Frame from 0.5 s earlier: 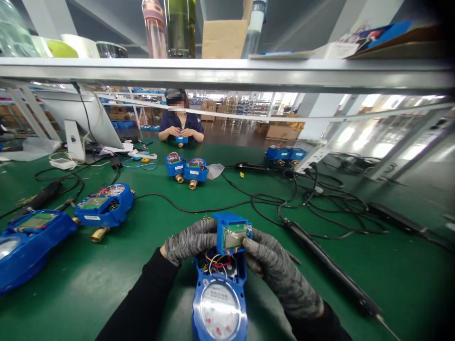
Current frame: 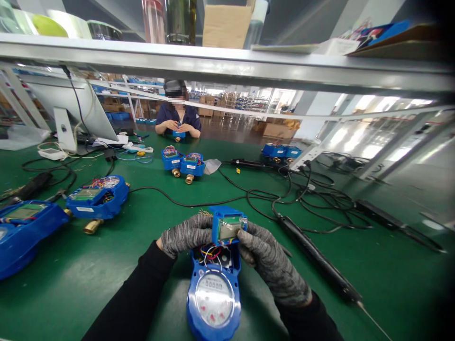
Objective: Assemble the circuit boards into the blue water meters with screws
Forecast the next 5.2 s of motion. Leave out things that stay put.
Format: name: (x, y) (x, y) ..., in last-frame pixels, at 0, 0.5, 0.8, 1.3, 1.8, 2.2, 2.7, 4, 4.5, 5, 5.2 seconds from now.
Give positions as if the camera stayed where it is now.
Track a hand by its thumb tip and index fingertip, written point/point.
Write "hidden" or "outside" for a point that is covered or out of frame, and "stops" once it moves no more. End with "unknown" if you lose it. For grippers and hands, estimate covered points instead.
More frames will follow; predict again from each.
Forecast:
blue water meter body: (215, 286) (213, 287) (215, 287) (217, 284) (219, 280) (219, 285) (220, 286) (217, 291) (215, 292) (219, 295) (218, 295)
LCD circuit board in blue holder: (230, 228) (230, 227) (232, 226) (233, 227) (235, 225) (235, 225) (234, 230) (233, 234) (229, 238) (224, 244) (222, 244)
left hand: (225, 240)/(239, 230) (212, 250)/(230, 231) (229, 262)/(231, 227) (218, 262)/(221, 232) (213, 246)/(214, 244) (223, 253)/(223, 248) (220, 246)/(221, 244) unknown
right hand: (237, 230)/(233, 239) (239, 232)/(236, 244) (242, 244)/(239, 247) (243, 239)/(239, 247) (245, 241)/(241, 248) (244, 243)/(245, 251) (243, 250)/(243, 255) (240, 237)/(233, 249) unknown

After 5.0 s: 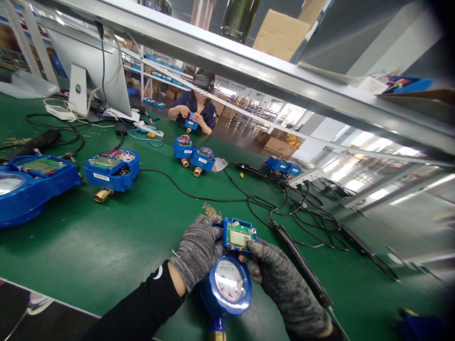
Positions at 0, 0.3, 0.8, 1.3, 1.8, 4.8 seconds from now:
right hand: (250, 241)/(241, 241) (245, 240)/(239, 251) (242, 238)/(247, 259) (244, 238)/(252, 260) (248, 238)/(254, 253) (243, 281)/(247, 257)

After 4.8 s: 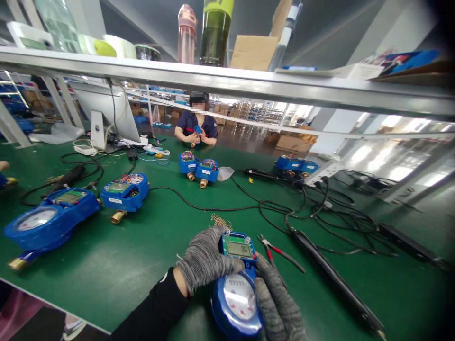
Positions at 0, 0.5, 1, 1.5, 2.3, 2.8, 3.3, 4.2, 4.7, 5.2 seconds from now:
blue water meter body: (237, 292) (237, 287) (236, 289) (236, 293) (239, 284) (244, 287) (243, 285) (241, 265) (243, 264) (246, 264)
LCD circuit board in blue holder: (238, 247) (238, 245) (237, 246) (237, 249) (236, 243) (242, 249) (245, 252) stops
black electric screwdriver: (336, 280) (336, 280) (336, 280) (336, 280) (336, 280) (336, 280) (336, 280) (336, 280) (326, 258) (351, 218)

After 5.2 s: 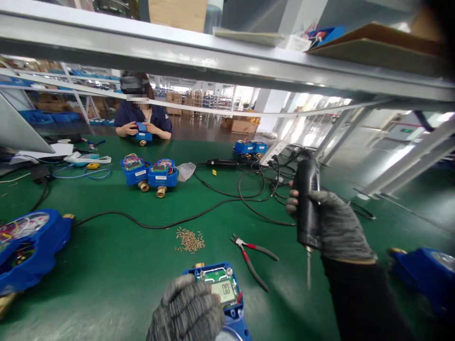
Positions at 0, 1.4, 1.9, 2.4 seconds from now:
blue water meter body: (220, 308) outside outside outside
LCD circuit board in blue holder: (218, 287) (213, 296) (210, 302) (214, 296)
black electric screwdriver: (308, 202) (337, 245) (336, 254) hidden
left hand: (213, 319)/(222, 317) (211, 330)/(203, 289) (207, 326)/(216, 311) outside/(208, 302)
right hand: (304, 195)/(293, 193) (434, 207)/(348, 191) (424, 223)/(340, 197) unknown

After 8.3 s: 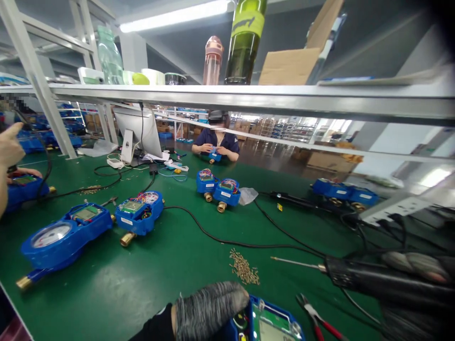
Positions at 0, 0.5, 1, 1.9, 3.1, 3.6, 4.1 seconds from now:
blue water meter body: (263, 325) outside outside outside outside (252, 327) outside
black electric screwdriver: hidden hidden (414, 311) (402, 316) hidden hidden hidden
left hand: (231, 324)/(242, 302) (260, 331)/(275, 324) outside/(282, 324) outside/(280, 330) outside/(276, 333) outside/(269, 328) (248, 322)/(268, 305)

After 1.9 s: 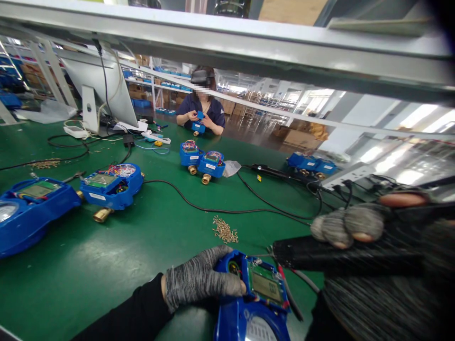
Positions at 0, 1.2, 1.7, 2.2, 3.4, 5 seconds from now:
blue water meter body: (252, 305) (246, 302) (235, 280) (247, 320) (249, 317) outside
black electric screwdriver: (355, 254) hidden hidden hidden (352, 271) hidden
left hand: (249, 290)/(257, 276) (239, 295)/(253, 278) (234, 289)/(247, 275) (230, 275)/(247, 258) (237, 278)/(249, 260) outside

